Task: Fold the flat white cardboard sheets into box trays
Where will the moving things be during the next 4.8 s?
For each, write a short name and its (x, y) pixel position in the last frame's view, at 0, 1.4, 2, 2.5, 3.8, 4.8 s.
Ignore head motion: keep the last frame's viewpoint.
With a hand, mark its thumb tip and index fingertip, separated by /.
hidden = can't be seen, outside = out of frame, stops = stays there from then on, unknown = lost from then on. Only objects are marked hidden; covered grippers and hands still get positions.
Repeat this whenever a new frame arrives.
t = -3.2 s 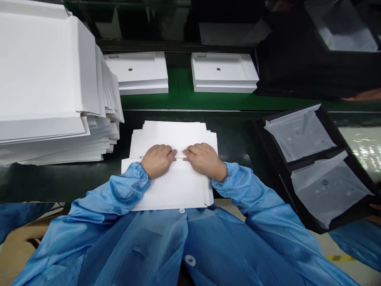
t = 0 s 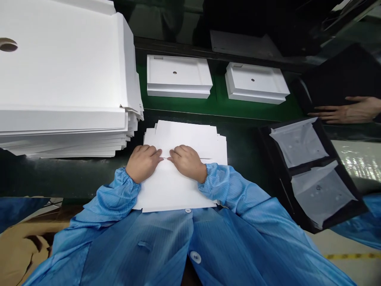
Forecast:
left hand: (163, 159)/(161, 153) (151, 160)/(155, 152) (153, 161)/(156, 153) (151, 160)/(154, 158) (145, 158)/(153, 159) (147, 154)/(148, 157)
right hand: (168, 160)/(171, 156) (154, 162)/(156, 151) (153, 162)/(157, 154) (158, 160)/(158, 158) (184, 157)/(184, 157) (207, 153)/(207, 158)

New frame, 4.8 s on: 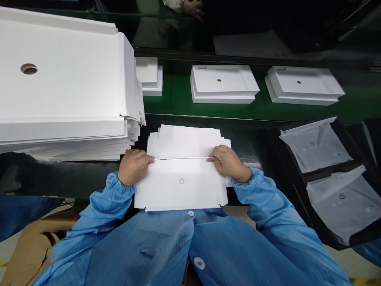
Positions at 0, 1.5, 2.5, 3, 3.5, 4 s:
white cardboard tray sheet with round hole: (182, 181) (185, 177) (197, 160) (194, 165) (194, 170) (192, 172)
left hand: (150, 157)/(152, 160) (158, 157)/(157, 148) (185, 127)/(183, 118) (179, 137)/(175, 131) (177, 139)/(177, 135) (172, 143)/(176, 138)
right hand: (210, 156)/(211, 161) (182, 155)/(182, 155) (226, 145)/(225, 138) (214, 133)/(212, 129) (216, 140)/(211, 133) (210, 143)/(208, 138)

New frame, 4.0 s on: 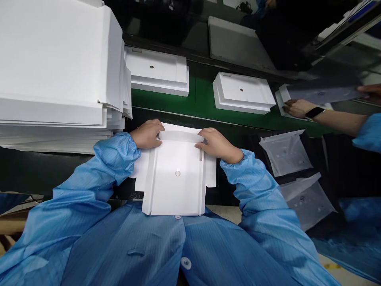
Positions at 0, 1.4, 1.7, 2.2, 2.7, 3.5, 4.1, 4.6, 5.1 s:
white cardboard tray sheet with round hole: (177, 172) (177, 179) (178, 177) (178, 177) (178, 174) (179, 173) (185, 170) (213, 172) outside
left hand: (160, 142)/(164, 137) (171, 149)/(172, 149) (171, 142)/(174, 141) (175, 147)/(176, 148) (176, 143)/(179, 137) (177, 140)/(176, 139) (172, 146)/(170, 122) (168, 193)/(173, 177) unknown
right hand: (197, 145)/(195, 140) (185, 151)/(184, 150) (186, 142)/(183, 142) (183, 148)/(180, 148) (184, 145)/(182, 136) (186, 141)/(185, 139) (205, 139)/(202, 136) (262, 148)/(268, 131) (286, 184)/(306, 175)

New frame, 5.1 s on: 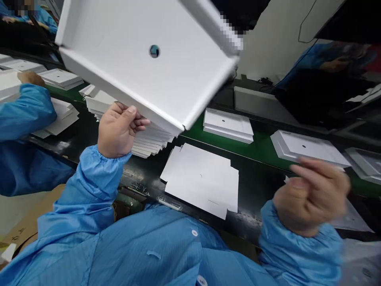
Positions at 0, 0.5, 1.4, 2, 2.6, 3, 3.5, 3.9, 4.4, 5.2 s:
white cardboard tray sheet with round hole: (154, 52) (142, 92) (171, 98) stops
white cardboard tray sheet with round hole: (201, 177) (201, 177) (202, 175) (201, 175) (201, 178) (197, 190) (196, 196) (196, 195) stops
left hand: (136, 104)/(131, 109) (137, 113)/(135, 126) (198, 157)/(197, 146) (197, 158)/(195, 151) (194, 157)/(199, 152) (190, 167)/(190, 169) (195, 182)/(193, 174) (197, 177)/(195, 176) (194, 172)/(195, 175) (200, 171)/(202, 166)
right hand: (293, 181)/(297, 165) (218, 165)/(216, 160) (214, 158)/(218, 154) (214, 161)/(215, 157) (219, 165)/(220, 162) (218, 179)/(216, 178) (205, 193)/(210, 178) (208, 182)/(209, 179) (210, 177)/(211, 181) (210, 177)/(210, 169)

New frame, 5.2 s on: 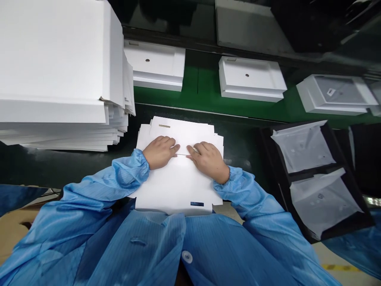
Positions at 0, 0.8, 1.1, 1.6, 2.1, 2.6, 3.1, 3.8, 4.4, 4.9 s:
white cardboard tray sheet with round hole: (176, 180) (178, 177) (176, 177) (175, 175) (179, 176) (179, 178) (180, 179) (200, 169) (200, 162) (193, 158)
left hand: (176, 154)/(178, 146) (176, 151)/(180, 149) (176, 152)/(180, 151) (172, 150)/(177, 149) (165, 150)/(165, 147) (160, 150)/(161, 151) (156, 150)/(160, 152) (159, 156)/(156, 137) (167, 139)/(167, 125) (170, 121)/(169, 99)
right hand: (189, 157)/(187, 147) (192, 155)/(194, 152) (191, 156)/(197, 157) (208, 155)/(208, 155) (211, 157)/(210, 158) (211, 160)/(211, 160) (214, 161)/(212, 161) (243, 161)/(241, 162) (223, 153)/(222, 144) (219, 117)/(214, 116)

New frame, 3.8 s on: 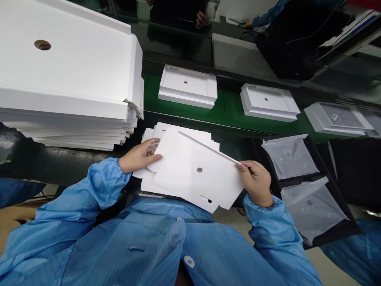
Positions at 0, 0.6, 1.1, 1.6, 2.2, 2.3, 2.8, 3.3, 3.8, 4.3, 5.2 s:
white cardboard tray sheet with round hole: (199, 170) (199, 164) (193, 160) (189, 164) (184, 165) (183, 167) (183, 169) (181, 168) (181, 165) stops
left hand: (162, 156)/(160, 140) (170, 141)/(171, 129) (174, 125)/(174, 107) (181, 130)/(183, 114) (173, 136)/(174, 133) (172, 135)/(174, 136) (185, 150)/(183, 138) (179, 142)/(180, 141) (179, 139)/(181, 141) (182, 134)/(184, 129) (182, 133)/(183, 132)
right hand: (238, 164)/(236, 165) (220, 155)/(219, 148) (216, 124)/(213, 123) (213, 138)/(214, 133) (207, 141)/(207, 136) (206, 143)/(205, 142) (194, 154)/(195, 142) (188, 145)/(191, 143) (188, 145)/(191, 142) (191, 136)/(188, 129) (197, 137)/(196, 133)

